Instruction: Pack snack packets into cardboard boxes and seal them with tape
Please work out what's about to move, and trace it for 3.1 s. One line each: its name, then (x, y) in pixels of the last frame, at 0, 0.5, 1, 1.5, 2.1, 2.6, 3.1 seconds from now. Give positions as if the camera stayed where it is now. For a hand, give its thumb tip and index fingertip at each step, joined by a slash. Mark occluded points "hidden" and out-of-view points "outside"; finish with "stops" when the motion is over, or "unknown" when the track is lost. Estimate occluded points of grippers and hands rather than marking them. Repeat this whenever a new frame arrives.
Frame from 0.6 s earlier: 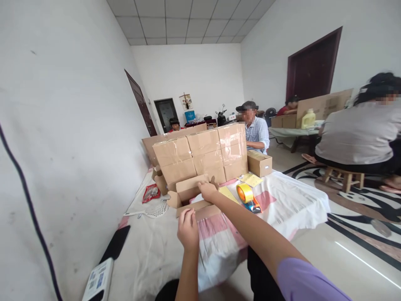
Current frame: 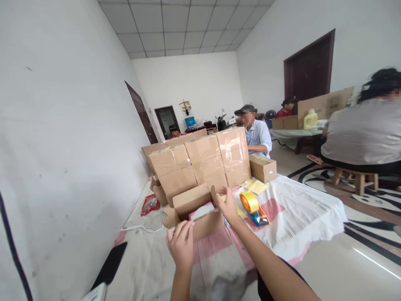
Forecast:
long cardboard box: (195, 214) (193, 221) (194, 219) (194, 220) (199, 227) stops
left hand: (191, 224)/(192, 221) (161, 226)/(178, 222) (177, 220)/(164, 216) (177, 222)/(167, 211) (204, 224)/(203, 216) (209, 229)/(199, 208) (218, 226)/(207, 211)
right hand: (218, 192)/(219, 186) (215, 199)/(205, 208) (212, 208)/(212, 192) (207, 201)/(206, 191) (212, 204)/(209, 207) (247, 201)/(250, 190) (245, 206)/(246, 204)

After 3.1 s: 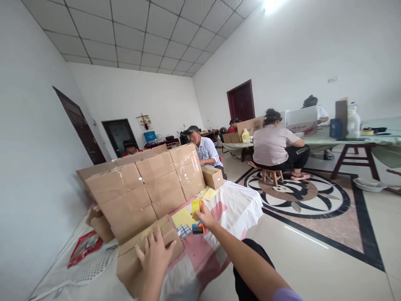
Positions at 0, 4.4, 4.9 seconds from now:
yellow tape roll in dispenser: (198, 216) hidden (209, 207)
left hand: (168, 241)/(158, 229) (201, 236)/(203, 247) (199, 236)/(200, 246)

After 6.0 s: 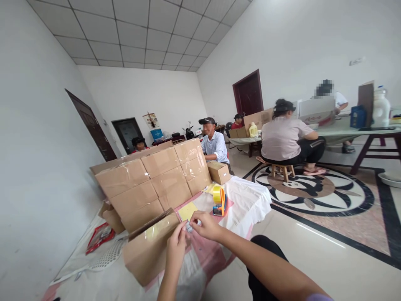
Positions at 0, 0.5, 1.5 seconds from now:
long cardboard box: (150, 247) (159, 240) (147, 245)
strip of clear tape: (189, 226) (196, 208) (161, 216)
left hand: (185, 227)/(187, 222) (162, 231)/(161, 221) (168, 226)/(171, 219)
right hand: (191, 225)/(191, 228) (197, 208)/(199, 212) (159, 216)/(164, 218)

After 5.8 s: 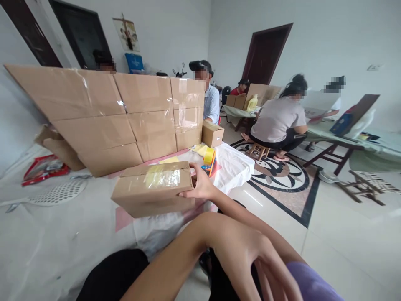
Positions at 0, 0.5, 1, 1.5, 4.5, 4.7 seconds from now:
long cardboard box: (155, 189) (239, 133) (226, 146) (218, 141) stops
cardboard box with blue sticker: (61, 148) (61, 148) (61, 148) (61, 148) outside outside
strip of clear tape: (164, 177) (250, 128) (230, 138) hidden hidden hidden
left hand: outside (267, 290)/(281, 275) (250, 233)/(260, 227) (236, 225)/(226, 216) (22, 186)/(81, 165) (32, 189)/(85, 168)
right hand: (180, 197)/(185, 165) (239, 149)/(259, 143) (226, 150)/(239, 144) (217, 133)/(231, 126) (28, 163)/(26, 152) (20, 154)/(18, 153)

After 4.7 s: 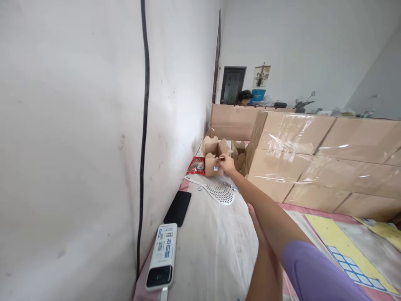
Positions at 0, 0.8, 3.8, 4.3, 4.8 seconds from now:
cardboard box with blue sticker: (215, 156) (293, 228) outside outside (358, 297)
right hand: (219, 161)/(218, 160) (345, 238)/(338, 225) outside/(374, 267) outside/(391, 254) outside/(381, 252)

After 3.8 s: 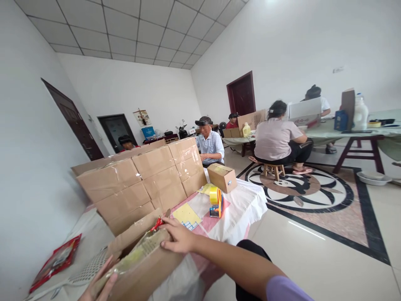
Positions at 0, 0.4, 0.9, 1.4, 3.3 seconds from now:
right hand: (161, 249)/(158, 228) (158, 246)/(160, 215) (165, 223)/(160, 217) (157, 233)/(159, 209) (208, 199)/(210, 198)

